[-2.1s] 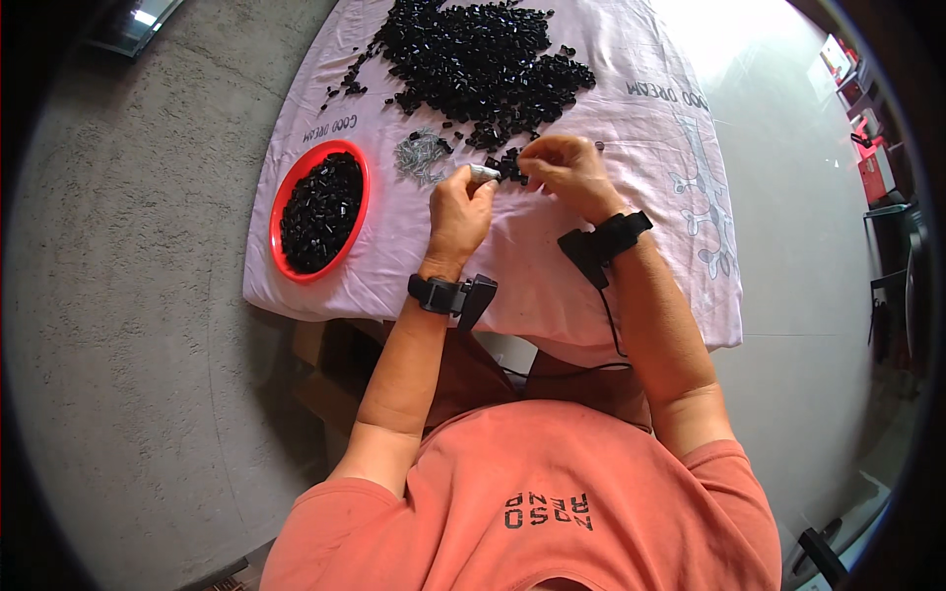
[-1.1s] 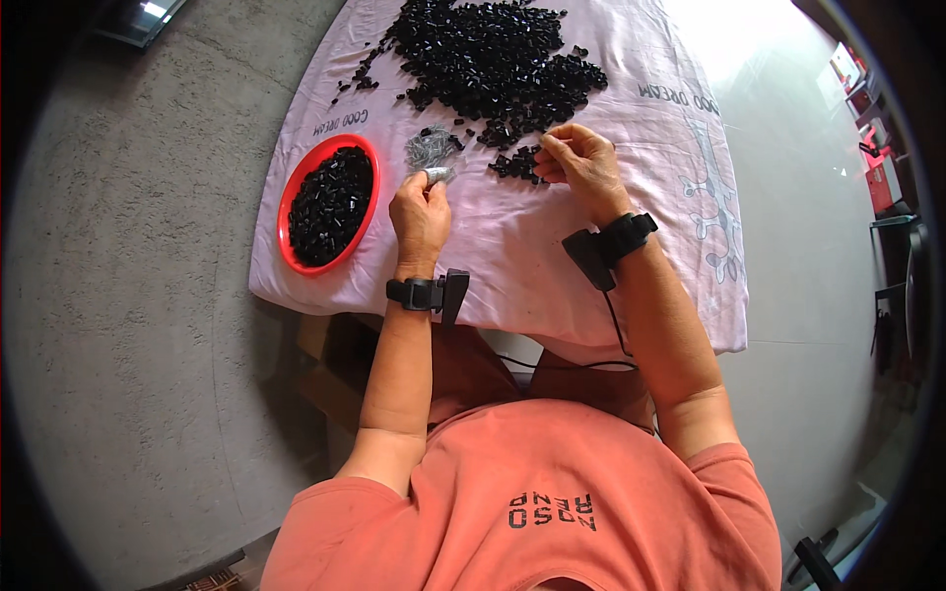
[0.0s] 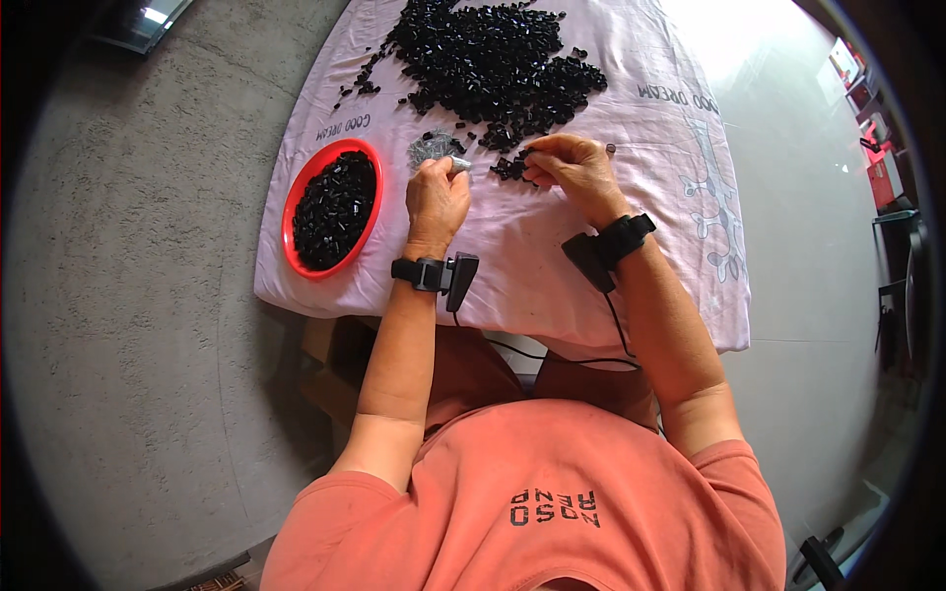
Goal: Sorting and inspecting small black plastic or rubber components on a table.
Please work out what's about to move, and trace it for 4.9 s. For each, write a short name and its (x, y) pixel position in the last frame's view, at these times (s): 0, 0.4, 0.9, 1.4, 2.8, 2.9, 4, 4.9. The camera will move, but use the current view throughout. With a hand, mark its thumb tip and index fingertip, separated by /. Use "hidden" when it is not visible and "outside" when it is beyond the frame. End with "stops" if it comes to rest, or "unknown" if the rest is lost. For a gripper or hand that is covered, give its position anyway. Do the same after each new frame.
small black plastic piece: (526, 152) (516, 162) (509, 173) (505, 183) (533, 150) (533, 150) (569, 122) (537, 146)
tiny metal spring: hidden (475, 176) (491, 169) (503, 177) hidden hidden hidden hidden
left hand: (459, 176)/(457, 171) (476, 184)/(469, 179) (485, 172)/(486, 164) (500, 176)/(504, 169) (499, 182)/(494, 174) (500, 182)/(493, 174) (515, 171)/(516, 157) (497, 157)/(501, 152)
right hand: (534, 154)/(526, 147) (525, 163)/(516, 157) (518, 177)/(511, 172) (512, 188)/(506, 186) (542, 148)/(535, 149) (542, 148)/(535, 148) (576, 119)/(569, 120) (544, 142)/(537, 142)

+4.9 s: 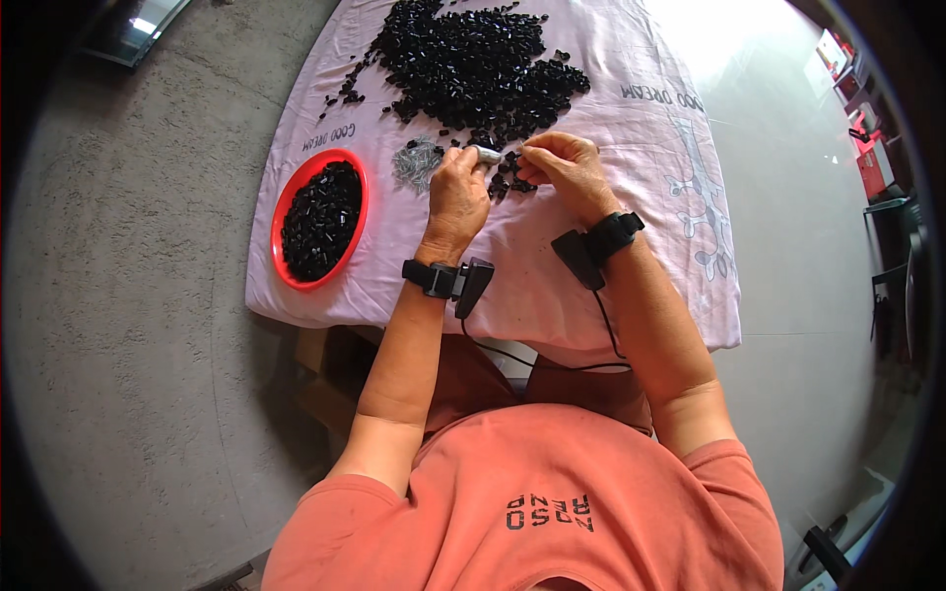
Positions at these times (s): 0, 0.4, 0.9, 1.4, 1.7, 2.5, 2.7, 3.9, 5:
small black plastic piece: (520, 151) (499, 167) stops
left hand: (480, 164)/(484, 158) (485, 150)/(492, 142) (487, 153)/(488, 144) (487, 160)/(492, 147) (486, 162)/(492, 150) (486, 163)/(492, 154) (487, 161)/(492, 153) (483, 163)/(489, 158) (497, 180)/(493, 163)
right hand: (526, 146)/(520, 147) (506, 164)/(499, 170) (503, 165)/(495, 168) (502, 164)/(495, 167) (501, 166)/(495, 168) (503, 170)/(494, 167) (503, 169)/(495, 166) (504, 169)/(496, 169) (508, 164)/(506, 162)

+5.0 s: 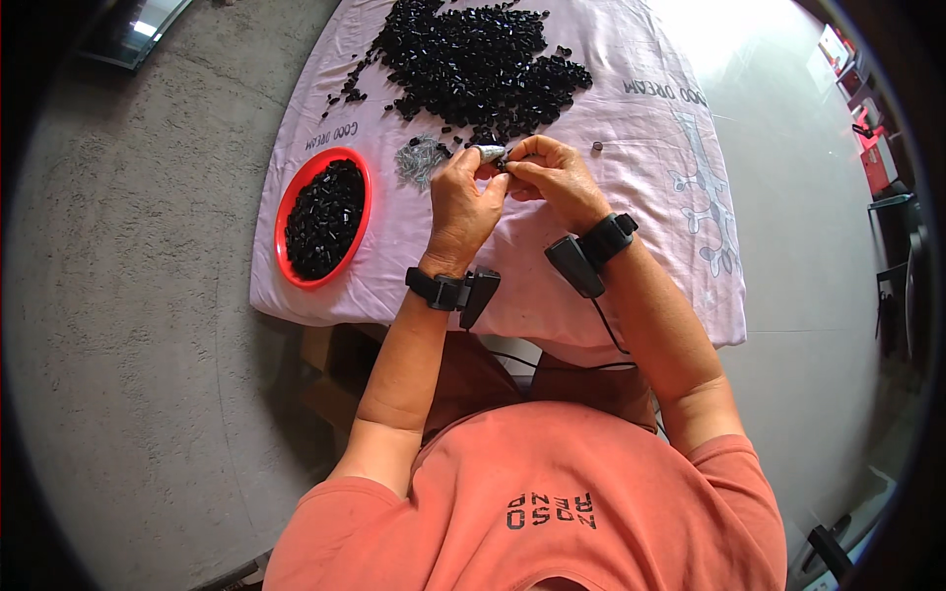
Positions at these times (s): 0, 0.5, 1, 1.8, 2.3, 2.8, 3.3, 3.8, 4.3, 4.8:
small black plastic piece: (503, 164) (498, 164) (505, 161) (467, 184) (410, 205) hidden hidden hidden hidden hidden
left hand: (500, 177)/(495, 160) (498, 179)/(499, 164) (502, 170)/(500, 158) (468, 190)/(464, 182) (408, 212)/(403, 200) (367, 208)/(361, 200) (499, 164)/(492, 159) (487, 162)/(479, 160) (481, 173)/(479, 165) (487, 178)/(487, 176)
right hand: (510, 161)/(509, 158) (507, 158)/(496, 153) (519, 146)/(502, 154) (544, 137)/(538, 131) (541, 136)/(536, 133) (551, 132)/(542, 127) (564, 131)/(550, 124) (568, 124)/(555, 118) (537, 158)/(533, 150) (539, 144)/(535, 142)

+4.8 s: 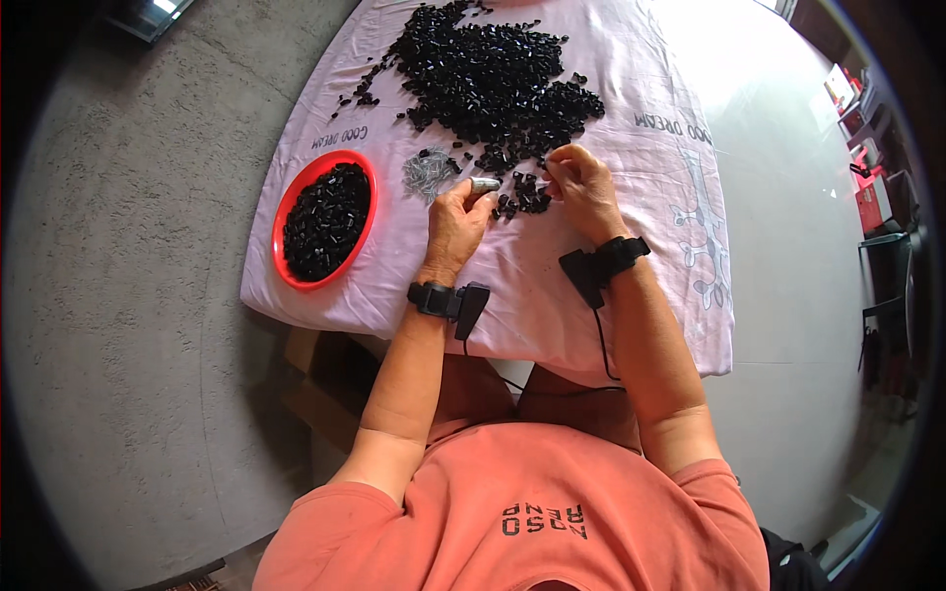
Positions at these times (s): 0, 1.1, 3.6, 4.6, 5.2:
small black plastic piece: (545, 164) (527, 177) hidden (518, 178) (512, 183)
tiny metal spring: hidden hidden hidden (446, 197) (482, 185)
left hand: (493, 196)/(493, 195) (455, 212)/(458, 206) (436, 205)/(435, 203) (440, 202)/(442, 197) (477, 188)/(482, 182)

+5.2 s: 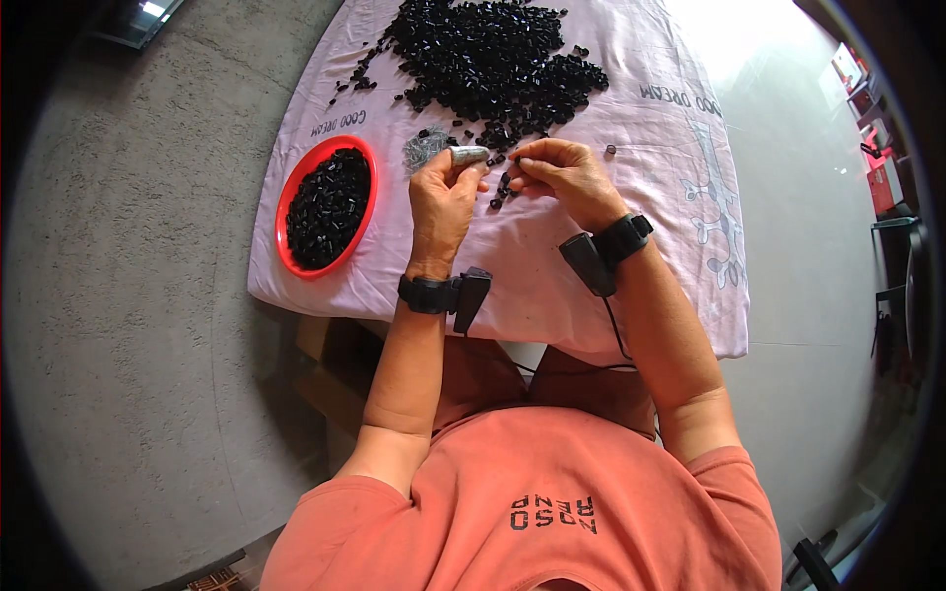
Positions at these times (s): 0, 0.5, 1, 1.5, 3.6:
tiny metal spring: (485, 163) (503, 157) stops
left hand: (480, 166)/(484, 159) (498, 158)/(501, 151) stops

